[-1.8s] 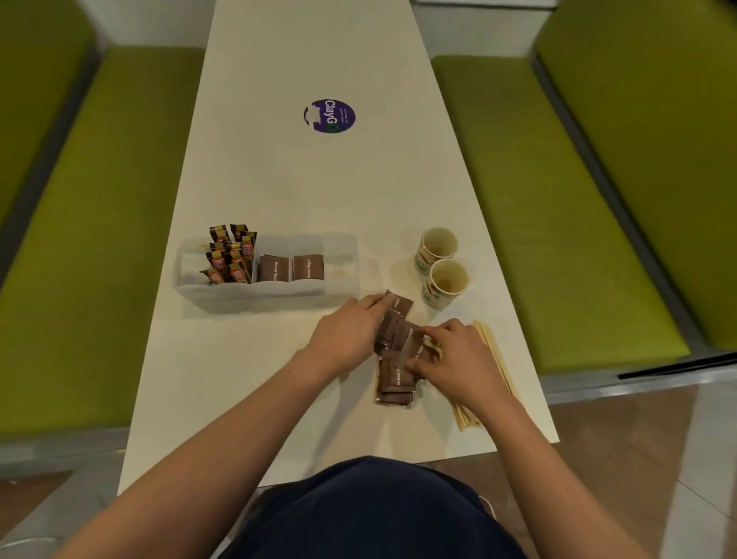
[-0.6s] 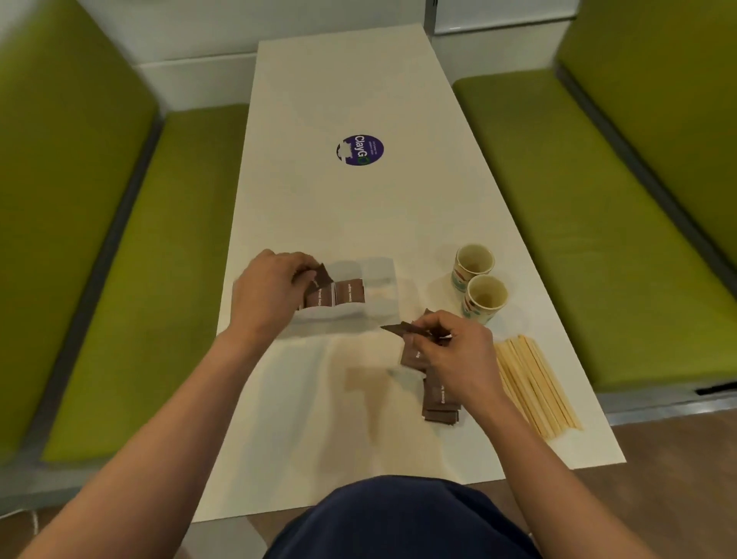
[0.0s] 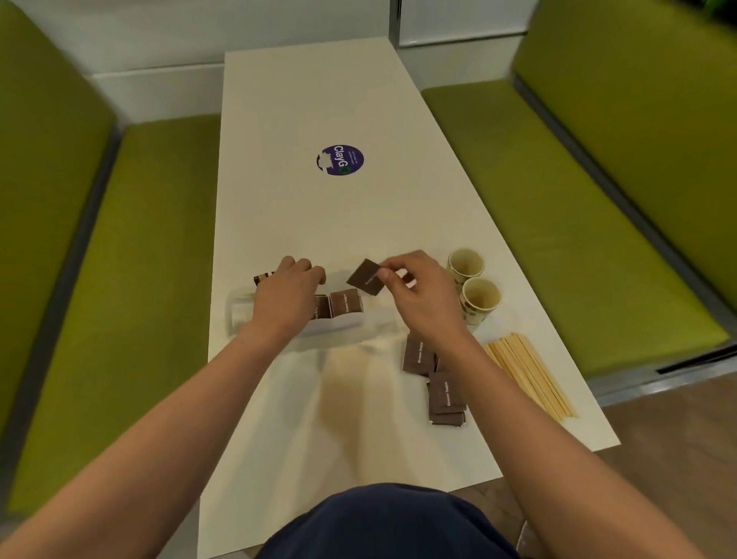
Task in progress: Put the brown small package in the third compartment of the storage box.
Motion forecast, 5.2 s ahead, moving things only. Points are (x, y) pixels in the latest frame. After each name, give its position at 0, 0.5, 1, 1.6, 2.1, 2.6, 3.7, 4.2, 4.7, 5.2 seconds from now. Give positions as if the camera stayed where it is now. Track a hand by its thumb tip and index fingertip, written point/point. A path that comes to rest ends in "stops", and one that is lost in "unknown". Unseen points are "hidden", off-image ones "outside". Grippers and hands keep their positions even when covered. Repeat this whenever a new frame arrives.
brown sugar packet: (367, 277) (344, 301) (345, 300) (345, 300) (345, 300) (345, 300) hidden hidden hidden hidden
brown sugar packet: (419, 354) (419, 354) (419, 354) (420, 351) (401, 364) (348, 319) (315, 307) stops
brown sugar packet: hidden hidden hidden (446, 387) (438, 367) (413, 354) (342, 285) (344, 302) stops
brown sugar packet: hidden hidden hidden hidden hidden hidden (399, 370) (399, 370) (399, 364) (384, 367)
left hand: (305, 295)/(316, 280) (296, 318)/(300, 312) (364, 343)/(365, 330) (428, 360)/(414, 349) (401, 372)/(402, 347) (339, 324)/(341, 311) (299, 294)/(297, 291) (319, 304)/(321, 305) (411, 373)/(391, 345) (393, 375)/(379, 367)
right hand: (384, 269)/(378, 268) (346, 282)/(345, 283) (423, 303)/(419, 308) (442, 392)/(443, 361) (444, 367)/(441, 361) (424, 349)/(417, 347) (350, 265)/(348, 269) (359, 281)/(358, 273) (425, 351)/(409, 334) (407, 353)/(399, 346)

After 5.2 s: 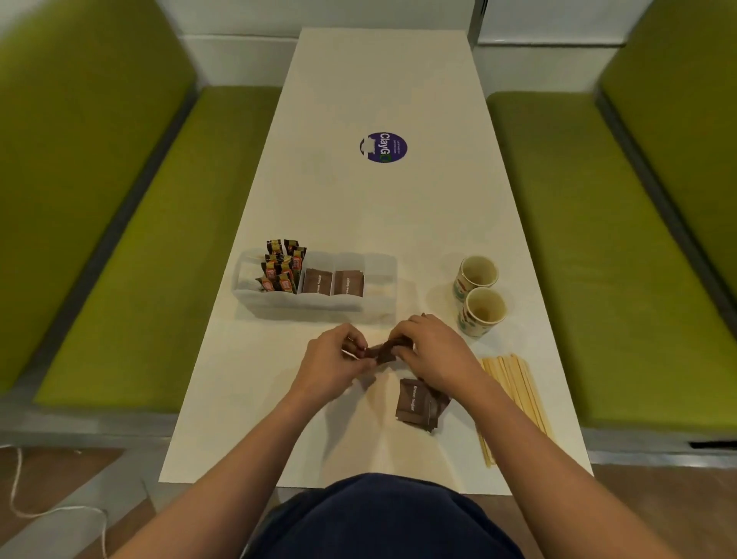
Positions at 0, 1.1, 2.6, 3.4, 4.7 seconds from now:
brown sugar packet: (366, 353) (321, 281) (318, 283) (318, 283) hidden
brown sugar packet: (391, 347) (350, 262) (349, 283) (349, 283) hidden
brown sugar packet: hidden (406, 396) (411, 395) (374, 351) (318, 281)
brown sugar packet: hidden hidden (432, 393) (415, 369) (348, 275)
left hand: (375, 364)/(362, 352) (312, 267)/(324, 260) (423, 415)/(416, 380) (364, 344)/(366, 342) (319, 276)/(314, 267)
right hand: (394, 346)/(389, 338) (367, 261)/(365, 262) (426, 401)/(425, 369) (425, 370)/(420, 353) (357, 255)/(355, 261)

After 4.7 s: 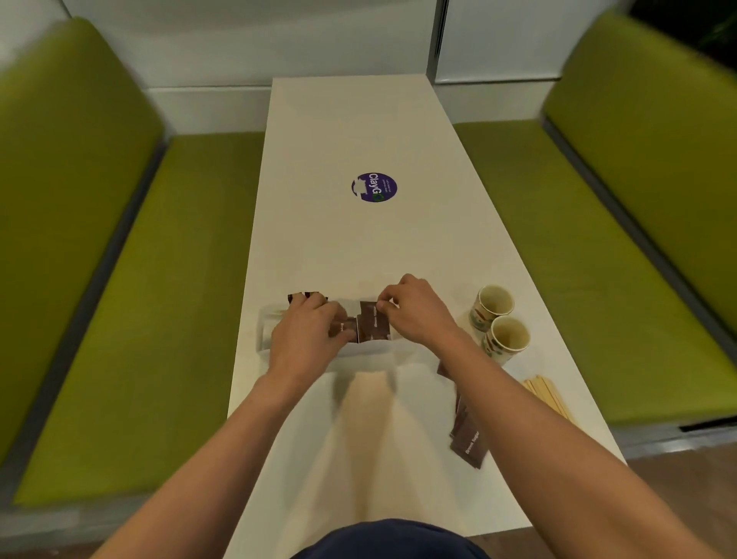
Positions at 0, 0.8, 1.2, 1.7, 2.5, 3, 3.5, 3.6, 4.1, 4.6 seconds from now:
brown sugar packet: hidden (473, 440) (456, 426) (428, 416) (345, 328) stops
brown sugar packet: hidden hidden (478, 421) (461, 403) (386, 314) (372, 325) stops
brown sugar packet: hidden hidden hidden hidden hidden hidden (472, 415) (472, 415) (479, 405) (465, 392)
left hand: (350, 325)/(342, 316) (475, 421)/(454, 401) (470, 447)/(459, 415) (423, 422)/(433, 405) (333, 321)/(327, 318) (333, 321)/(333, 307) (412, 361)/(412, 351) (428, 367)/(427, 360) (449, 367)/(450, 351) (432, 375)/(438, 372)
right hand: (381, 299)/(378, 304) (482, 402)/(473, 391) (478, 425)/(474, 400) (473, 400)/(466, 392) (400, 303)/(394, 303) (375, 307)/(373, 305) (462, 363)/(455, 357) (465, 383)/(463, 369) (469, 413)/(470, 382) (470, 386)/(464, 380)

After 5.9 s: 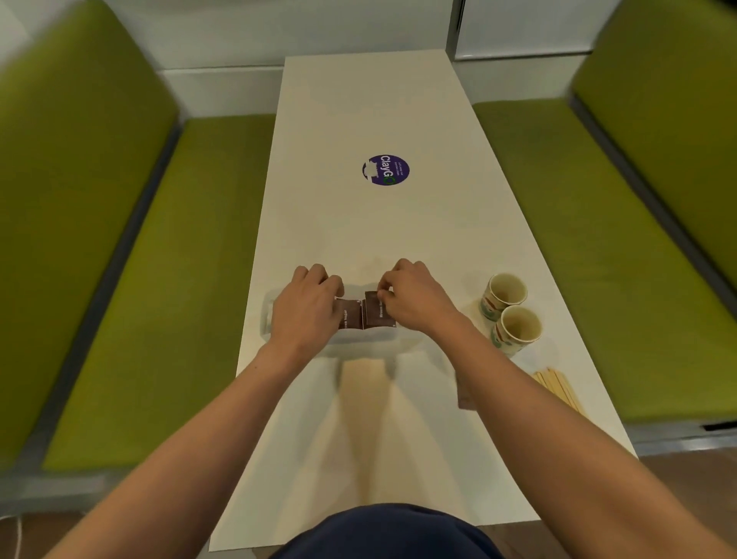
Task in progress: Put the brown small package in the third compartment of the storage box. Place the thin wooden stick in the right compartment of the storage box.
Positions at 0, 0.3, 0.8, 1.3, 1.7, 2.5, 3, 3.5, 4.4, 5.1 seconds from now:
brown sugar packet: (465, 394) (465, 394) (465, 394) (453, 383) (455, 384) (347, 313) (340, 310) (347, 314) stops
pile of wooden stir sticks: (557, 392) (557, 392) (557, 392) (557, 392) (557, 392) (557, 392) (557, 392) (557, 392) (551, 427) (538, 429)
left hand: (335, 303)/(334, 296) (340, 312)/(339, 314) (467, 372)/(454, 357) (459, 393)/(449, 373) (455, 389)/(447, 376) (338, 331)/(345, 327) (338, 328)/(341, 327) (365, 352)/(363, 335) (537, 424)/(517, 426) (518, 410)/(518, 418)
right hand: (386, 288)/(382, 292) (384, 295)/(378, 289) (489, 363)/(478, 352) (486, 396)/(485, 379) (465, 381)/(459, 371) (354, 300)/(350, 302) (348, 306)/(349, 300) (396, 318)/(394, 307) (559, 413)/(570, 398) (549, 408)/(541, 408)

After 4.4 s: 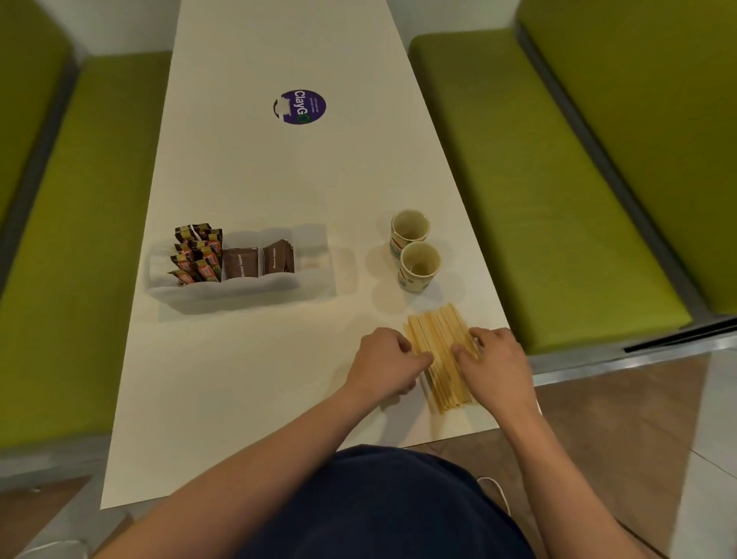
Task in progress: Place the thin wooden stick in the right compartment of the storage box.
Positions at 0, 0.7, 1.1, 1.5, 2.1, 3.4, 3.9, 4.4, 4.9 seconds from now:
pile of wooden stir sticks: (444, 357) (432, 360) (398, 359) stops
small bunch of wooden sticks: hidden hidden hidden hidden (358, 354) (296, 234) stops
small bunch of wooden sticks: hidden hidden hidden hidden (414, 335) (316, 227) (321, 232) stops
left hand: (430, 356)/(413, 360) (417, 345)/(416, 352) (384, 337)/(383, 344) (370, 334)/(366, 337) (362, 337)/(356, 337) (296, 224)/(292, 223) (287, 220)/(277, 201) (389, 336)/(372, 347) (380, 335)/(374, 342)
right hand: (457, 344)/(472, 330) (447, 341)/(443, 341) (409, 334)/(403, 337) (415, 329)/(409, 332) (412, 324)/(408, 330) (316, 218)/(316, 221) (325, 224)/(328, 218) (402, 331)/(414, 323) (410, 329)/(409, 330)

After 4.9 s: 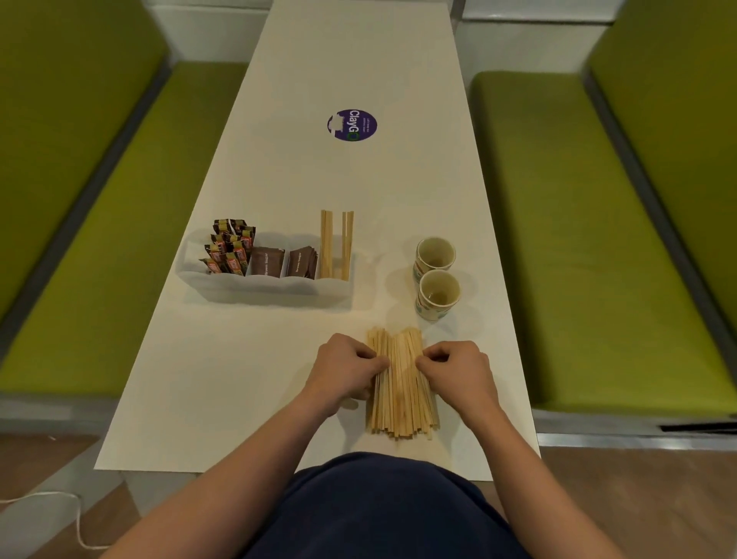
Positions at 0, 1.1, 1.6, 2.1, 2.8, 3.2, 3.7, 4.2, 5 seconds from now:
small bunch of wooden sticks: (379, 375) (332, 215) (331, 243) (332, 245) (332, 245) (332, 245) (332, 245) hidden hidden
small bunch of wooden sticks: (420, 375) (406, 329) (377, 211) (343, 246) (342, 245) (342, 245) (342, 245) (342, 245) hidden
small bunch of wooden sticks: hidden hidden hidden hidden hidden (381, 377) (369, 345) (324, 228) (327, 244)
small bunch of wooden sticks: hidden hidden hidden hidden hidden (419, 377) (421, 361) (404, 306) (348, 243)
left hand: (386, 357)/(379, 363) (330, 204)/(333, 209) (334, 240)/(328, 236) (325, 233)/(325, 231) (386, 356)/(376, 359) (391, 363)/(385, 368) (366, 334)/(368, 339) (323, 221)/(325, 228) (325, 237)/(324, 243)
right hand: (418, 357)/(417, 357) (409, 316)/(404, 315) (384, 199)/(382, 203) (348, 237)/(347, 246) (418, 358)/(428, 349) (419, 359)/(422, 358) (420, 344)/(416, 347) (410, 300)/(407, 296) (352, 238)/(351, 241)

